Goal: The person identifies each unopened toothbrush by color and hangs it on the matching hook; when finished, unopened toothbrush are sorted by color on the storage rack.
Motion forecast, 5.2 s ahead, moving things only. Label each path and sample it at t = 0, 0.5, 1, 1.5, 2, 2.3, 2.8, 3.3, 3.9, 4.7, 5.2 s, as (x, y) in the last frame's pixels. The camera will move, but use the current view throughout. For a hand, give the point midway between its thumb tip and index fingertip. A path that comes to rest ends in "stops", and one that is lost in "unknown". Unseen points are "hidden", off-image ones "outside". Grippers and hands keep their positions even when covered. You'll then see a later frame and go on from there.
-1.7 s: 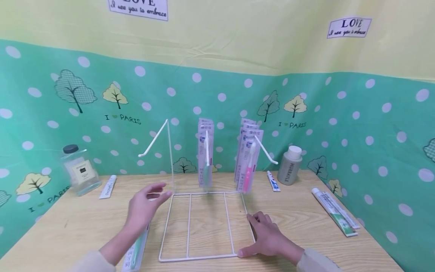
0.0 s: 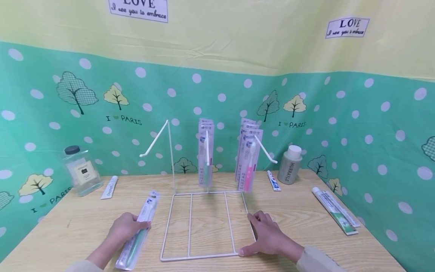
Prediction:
green toothbrush in package: (139, 231) (147, 219) (171, 208) (198, 211) (211, 208) (207, 198) (205, 190) (208, 171) (208, 165) stops
left hand: (140, 230) (146, 214) (171, 208) (199, 216) (211, 218) (208, 210) (205, 196) (209, 177) (208, 169) (202, 166) unknown

